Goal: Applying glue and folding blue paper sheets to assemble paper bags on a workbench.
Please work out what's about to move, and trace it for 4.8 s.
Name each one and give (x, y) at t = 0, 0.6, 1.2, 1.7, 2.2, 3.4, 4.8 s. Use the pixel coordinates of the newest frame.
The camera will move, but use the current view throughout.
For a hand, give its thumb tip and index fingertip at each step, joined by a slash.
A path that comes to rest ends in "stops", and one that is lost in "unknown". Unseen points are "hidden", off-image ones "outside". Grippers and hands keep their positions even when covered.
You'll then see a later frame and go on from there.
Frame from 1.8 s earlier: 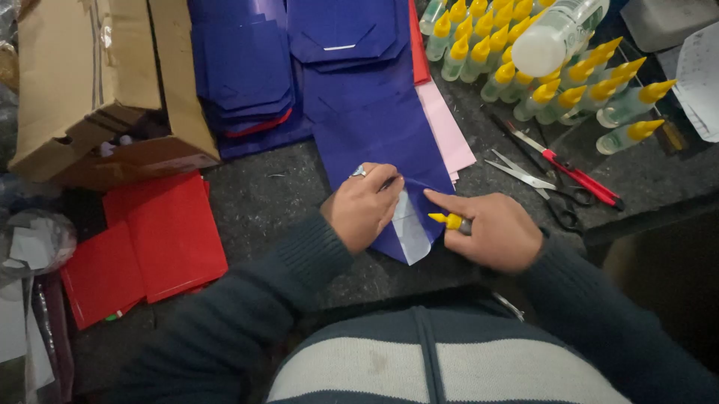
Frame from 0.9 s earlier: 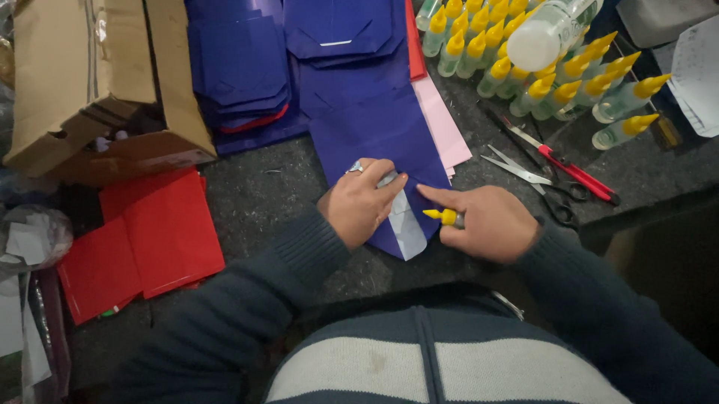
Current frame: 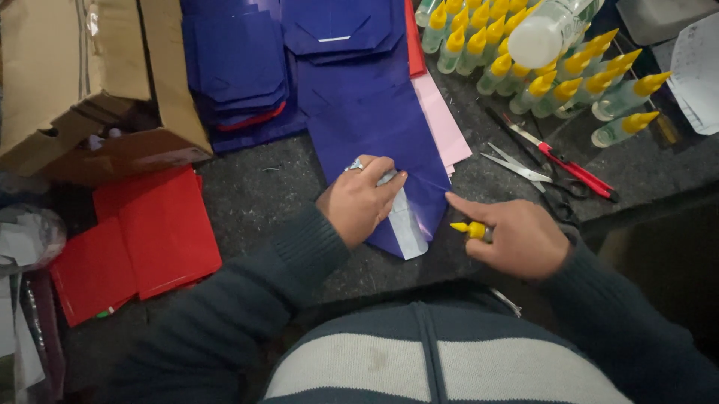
small glue bottle with yellow nozzle: (482, 232) (487, 244) (431, 188) (484, 179) (400, 172) (376, 168) (377, 165)
blue paper bag with white inner strip: (377, 162) (377, 161) (373, 158) (372, 166) (365, 174) stops
left hand: (387, 204)/(402, 176) (387, 201)/(401, 174) (390, 195)/(383, 180) (374, 241)/(365, 217) stops
right hand: (466, 247)/(443, 192) (470, 255)/(442, 211) (427, 201)/(398, 167) (471, 197)/(482, 166) (384, 181)/(397, 165) (359, 177)/(379, 172) (359, 171)/(379, 167)

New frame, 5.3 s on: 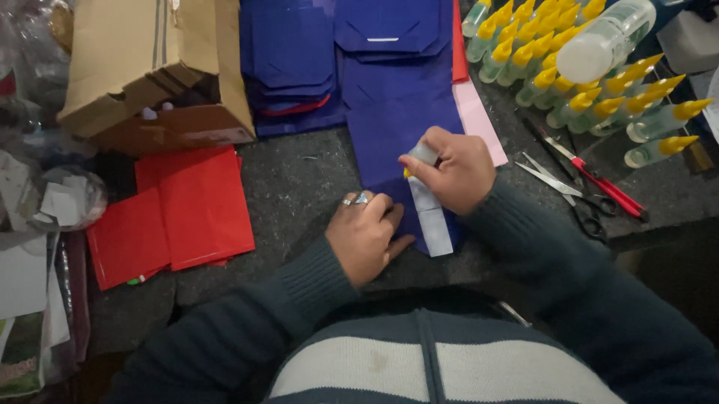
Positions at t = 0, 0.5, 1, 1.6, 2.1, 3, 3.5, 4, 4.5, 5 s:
small glue bottle with yellow nozzle: (421, 156) (429, 151) (432, 149) (434, 151) (441, 149) (451, 148) (452, 147) (454, 147) (453, 155) (459, 157)
right hand: (402, 162)/(421, 161) (409, 155)/(428, 155) (413, 152)/(433, 154) (415, 154)/(432, 158) (423, 152)/(443, 155) (433, 151)/(447, 152) (433, 151)/(447, 151) (434, 152)/(447, 154) (431, 160)/(446, 159) (438, 161)/(452, 160)

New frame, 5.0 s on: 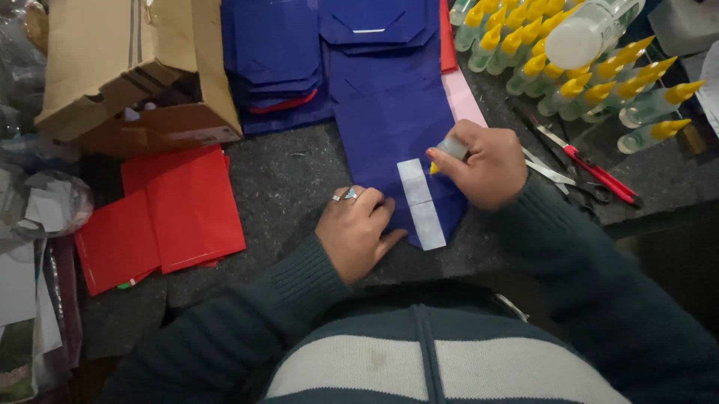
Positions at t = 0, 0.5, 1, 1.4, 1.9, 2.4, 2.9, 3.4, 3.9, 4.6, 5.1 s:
small glue bottle with yellow nozzle: (449, 149) (467, 153) (499, 200) (486, 216) (484, 222) (487, 220) (479, 209) (489, 216) (490, 208) (485, 222) (451, 225)
right hand: (428, 154)/(443, 153) (449, 155)/(467, 156) (496, 199)/(500, 193) (473, 227)/(479, 212) (467, 231)/(473, 220) (469, 232)/(477, 220) (464, 217)/(474, 205) (469, 224)/(479, 212) (470, 215)/(482, 204) (468, 229)/(477, 216) (432, 235)/(444, 222)

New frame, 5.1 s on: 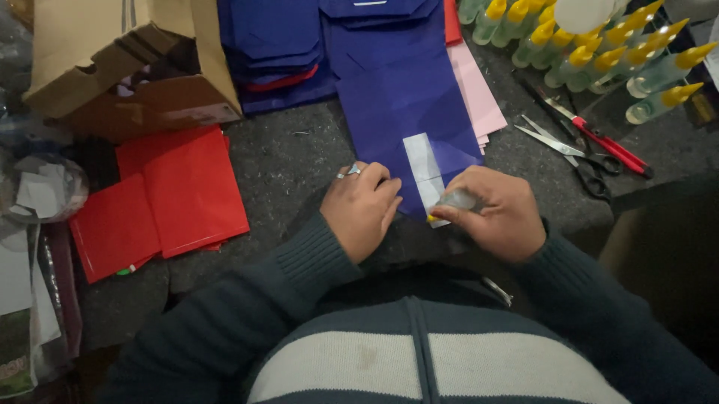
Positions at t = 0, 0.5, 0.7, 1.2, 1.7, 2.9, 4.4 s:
small glue bottle with yellow nozzle: (454, 203) (437, 199) (451, 206) (452, 204) (448, 187) (422, 136) (567, 147)
left hand: (396, 202)/(396, 186) (397, 203)/(398, 187) (398, 203)/(397, 187) (398, 202)/(397, 186) (396, 202)/(396, 189) (389, 208)/(389, 202) (407, 224)/(400, 200)
right hand: (435, 214)/(447, 201) (422, 207)/(433, 196) (430, 215)/(441, 202) (432, 218)/(443, 203) (427, 200)/(438, 187) (400, 150)/(415, 140) (553, 157)/(575, 153)

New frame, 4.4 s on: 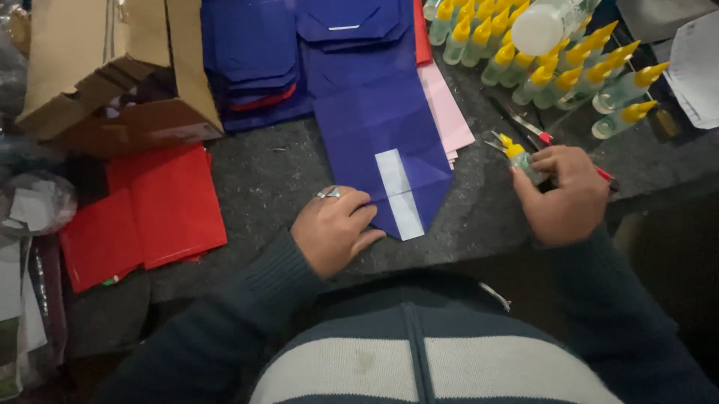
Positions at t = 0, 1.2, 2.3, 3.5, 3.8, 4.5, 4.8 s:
small glue bottle with yellow nozzle: (525, 162) (498, 170) stops
blue paper bag with white inner strip: (382, 151) (363, 154) (366, 149) stops
left hand: (377, 236)/(370, 212) (369, 239)/(361, 232) (372, 216)/(358, 214) (372, 214)/(357, 209) (370, 211)/(355, 208) (390, 236)/(398, 198) (381, 263)/(383, 219)
right hand: (517, 171)/(536, 167) (440, 209)/(418, 197) (424, 204)/(433, 197) (432, 225)/(406, 202) (439, 217)/(419, 194) (405, 223)/(398, 198) (405, 220)/(394, 194)

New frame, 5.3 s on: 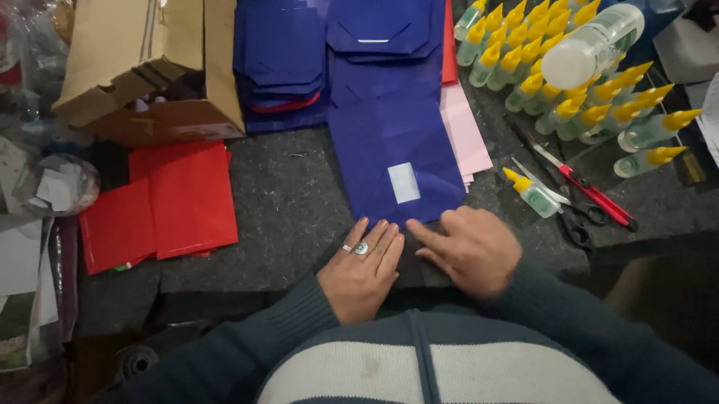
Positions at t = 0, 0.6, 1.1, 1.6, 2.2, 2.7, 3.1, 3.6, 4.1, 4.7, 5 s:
blue paper bag with white inner strip: (397, 158) (397, 161) (399, 168) (401, 171) (402, 170) (403, 172) (403, 170) (405, 171) stops
left hand: (392, 277)/(396, 235) (393, 218)/(374, 186) (381, 203)/(378, 192) (380, 206)/(380, 200) (377, 208)/(379, 203) (376, 212)/(382, 207) (376, 205)/(380, 196) (375, 209)/(374, 205) (371, 212)/(374, 214) (376, 216)/(378, 215) (370, 218)/(374, 206)
right hand: (425, 258)/(412, 225) (435, 207)/(445, 177) (437, 201)/(442, 185) (442, 201)/(441, 190) (446, 211)/(440, 199) (447, 219)/(441, 203) (450, 205)/(446, 193) (452, 206)/(451, 198) (457, 219)/(451, 205) (450, 226)/(422, 200) (446, 225)/(422, 205)

